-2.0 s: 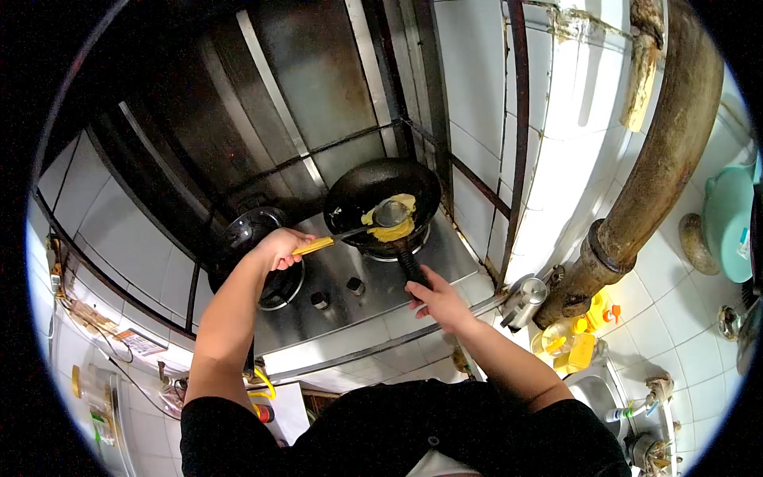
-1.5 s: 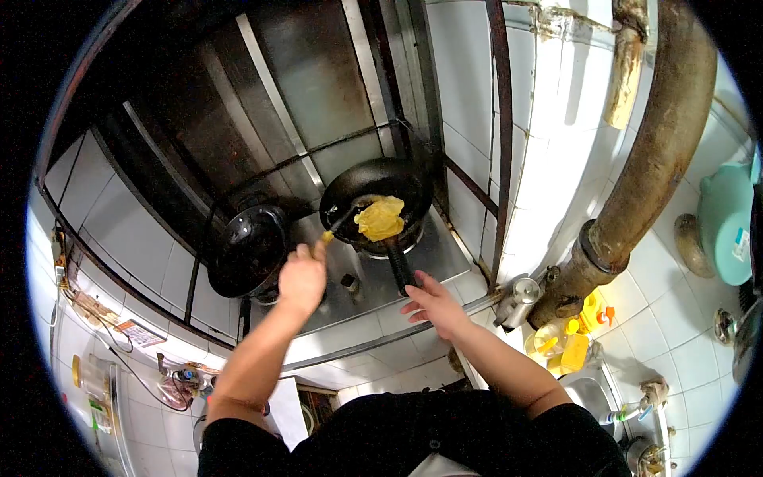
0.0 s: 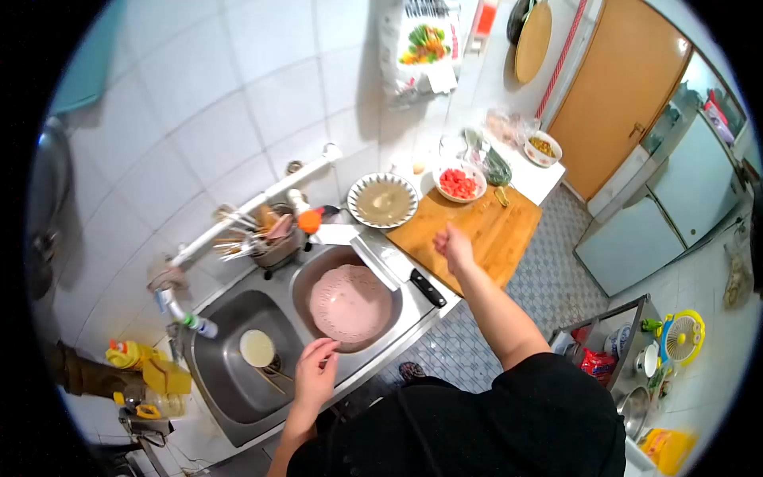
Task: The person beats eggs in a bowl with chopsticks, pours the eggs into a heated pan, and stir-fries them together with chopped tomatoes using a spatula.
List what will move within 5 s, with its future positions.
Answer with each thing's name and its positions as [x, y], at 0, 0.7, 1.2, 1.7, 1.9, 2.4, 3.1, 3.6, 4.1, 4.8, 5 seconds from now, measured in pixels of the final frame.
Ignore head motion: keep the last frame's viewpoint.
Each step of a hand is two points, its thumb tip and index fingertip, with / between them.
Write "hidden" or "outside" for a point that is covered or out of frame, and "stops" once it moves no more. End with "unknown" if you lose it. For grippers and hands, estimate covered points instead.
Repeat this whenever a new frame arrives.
white bowl with frog picture: [459, 182] [461, 181] [269, 383] hidden hidden hidden hidden hidden hidden hidden hidden
chopped tomatoes: [458, 184] [459, 184] [280, 375] hidden hidden hidden hidden hidden hidden hidden hidden
left hand: [336, 356]/[337, 344] [391, 301]/[393, 293] [257, 424]/[242, 407] unknown
right hand: [448, 224]/[443, 226] [466, 208]/[469, 198] [319, 366]/[304, 358] unknown

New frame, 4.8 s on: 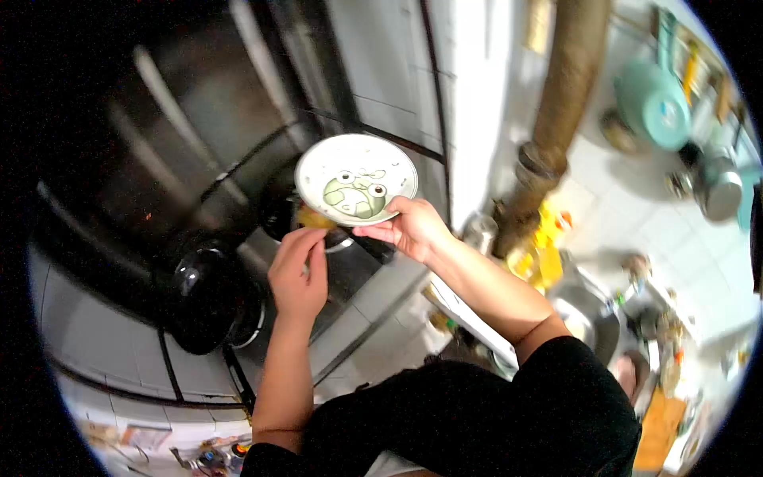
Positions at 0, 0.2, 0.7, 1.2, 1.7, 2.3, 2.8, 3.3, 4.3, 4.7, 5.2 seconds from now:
black frying pan: [292, 205] [292, 205] [292, 205] [292, 205] [292, 205] [292, 205] [292, 205] [311, 194] stops
yellow-handled metal ladle: [294, 218] [294, 218] [294, 218] [294, 218] [294, 218] [294, 218] [273, 242] [287, 224] [272, 224] [254, 224] [272, 216]
white bowl with frog picture: [356, 180] [462, 272] [524, 335] [500, 303] [481, 300] [487, 294] [492, 280] stops
scrambled eggs: [314, 218] [314, 218] [314, 218] [314, 218] [314, 218] [314, 218] [314, 218] [315, 192] [310, 210] [314, 210] [315, 216]
left hand: [318, 244]/[319, 231] [390, 311]/[398, 304] [469, 337]/[475, 332] [453, 332]/[458, 326] [440, 325]/[443, 319] [392, 288]/[393, 273] [256, 293]/[257, 269] [276, 265]/[272, 246] [246, 255]/[249, 241] [227, 228]/[222, 237] [224, 253]/[242, 230]
right hand: [386, 206]/[371, 199] [483, 303]/[475, 283] [520, 356]/[526, 345] [498, 323]/[503, 315] [481, 323]/[485, 312] [492, 314]/[490, 316] [399, 253]/[393, 248] [363, 254]/[368, 230] [369, 262]/[374, 230] [372, 261]/[375, 231] [376, 256]/[378, 227]

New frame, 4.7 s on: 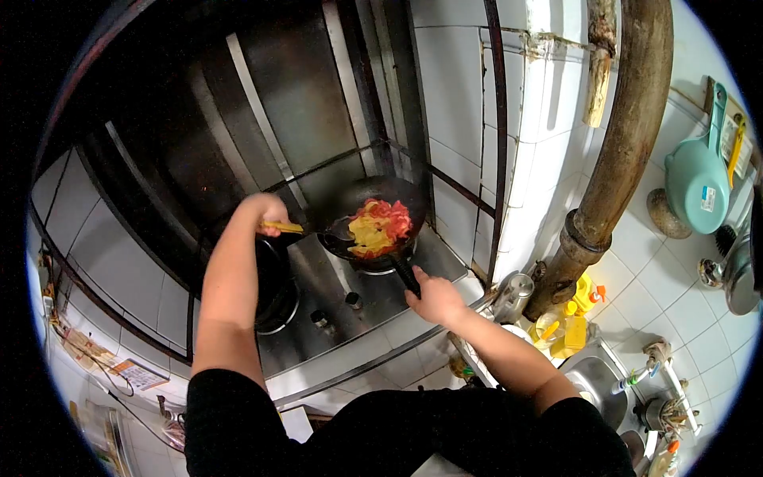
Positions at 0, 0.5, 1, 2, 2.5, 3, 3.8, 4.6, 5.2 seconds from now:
yellow-handled metal ladle: [312, 231] [331, 229] [333, 235] [330, 236] [305, 222] [317, 209] [308, 238] [340, 238] [350, 236]
scrambled eggs: [370, 234] [370, 239] [370, 239] [381, 213] [375, 210] [390, 231] [357, 237] [383, 233] [369, 211]
chopped tomatoes: [391, 218] [395, 233] [381, 238] [373, 238] [378, 231] [368, 241] [369, 227] [393, 221] [384, 199]
left hand: [287, 227]/[281, 234] [280, 249]/[302, 233] [281, 249]/[308, 240] [286, 242]/[302, 239] [278, 217]/[273, 223] [275, 223]/[286, 209] [261, 252]/[283, 238] [310, 264]/[319, 250] [337, 266]/[336, 258]
right hand: [411, 293]/[421, 267] [416, 289]/[424, 265] [415, 289]/[425, 266] [417, 290]/[423, 265] [421, 287]/[425, 261] [431, 284]/[438, 254] [431, 283]/[435, 263] stops

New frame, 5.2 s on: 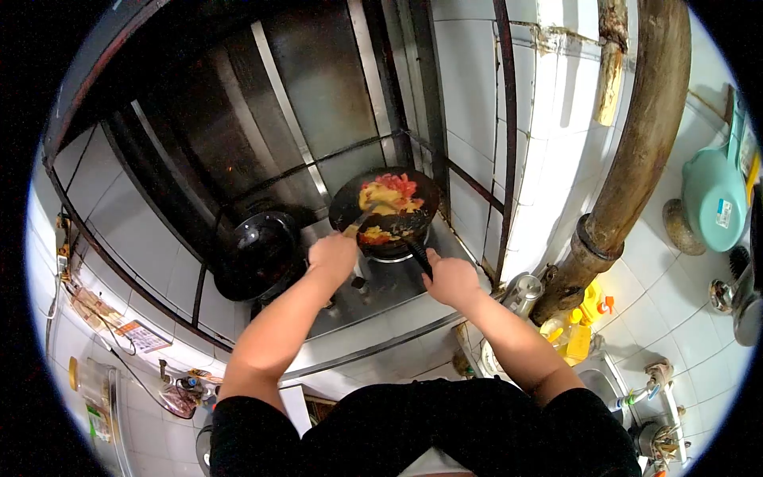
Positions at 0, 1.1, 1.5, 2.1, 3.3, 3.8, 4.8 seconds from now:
black frying pan: [384, 207] [379, 207] [384, 207] [381, 204] [370, 217] [380, 215] [354, 220]
yellow-handled metal ladle: [360, 221] [322, 211] [347, 199] [346, 205] [352, 235] [363, 247] [334, 256]
scrambled eggs: [383, 199] [381, 217] [392, 214] [400, 204] [380, 226] [390, 224] [354, 227]
chopped tomatoes: [398, 188] [384, 201] [398, 201] [408, 194] [384, 229] [396, 224] [365, 231]
left hand: [343, 248]/[344, 240] [277, 224]/[296, 215] [319, 189]/[317, 190] [315, 225]/[316, 216] [340, 267]/[346, 247] [363, 287]/[356, 258] [334, 291]/[336, 274]
right hand: [429, 277]/[434, 251] [428, 277]/[434, 249] [425, 273]/[428, 246] [435, 269]/[428, 247] [425, 273]/[428, 243] [429, 278]/[427, 245] [425, 267]/[418, 251]

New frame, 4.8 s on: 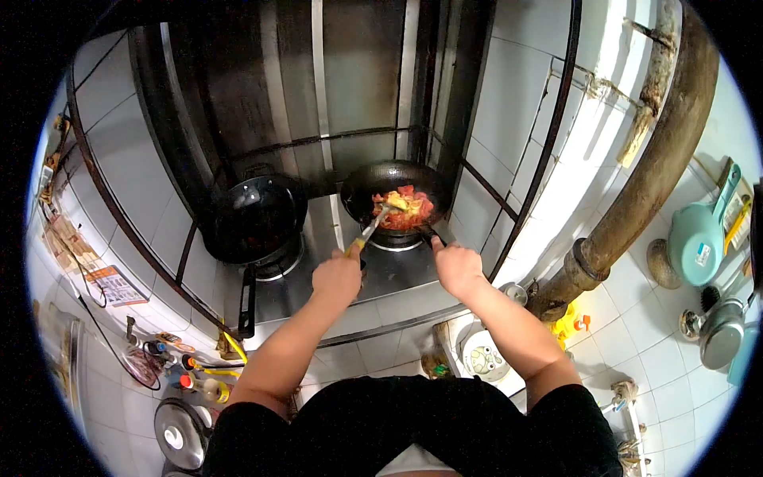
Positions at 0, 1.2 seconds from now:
black frying pan: [396, 198] [281, 298]
yellow-handled metal ladle: [370, 229] [276, 316]
scrambled eggs: [399, 204] [292, 311]
chopped tomatoes: [409, 210] [277, 304]
left hand: [350, 267]/[353, 250] [242, 408]/[231, 395]
right hand: [446, 257]/[439, 241] [253, 396]/[236, 393]

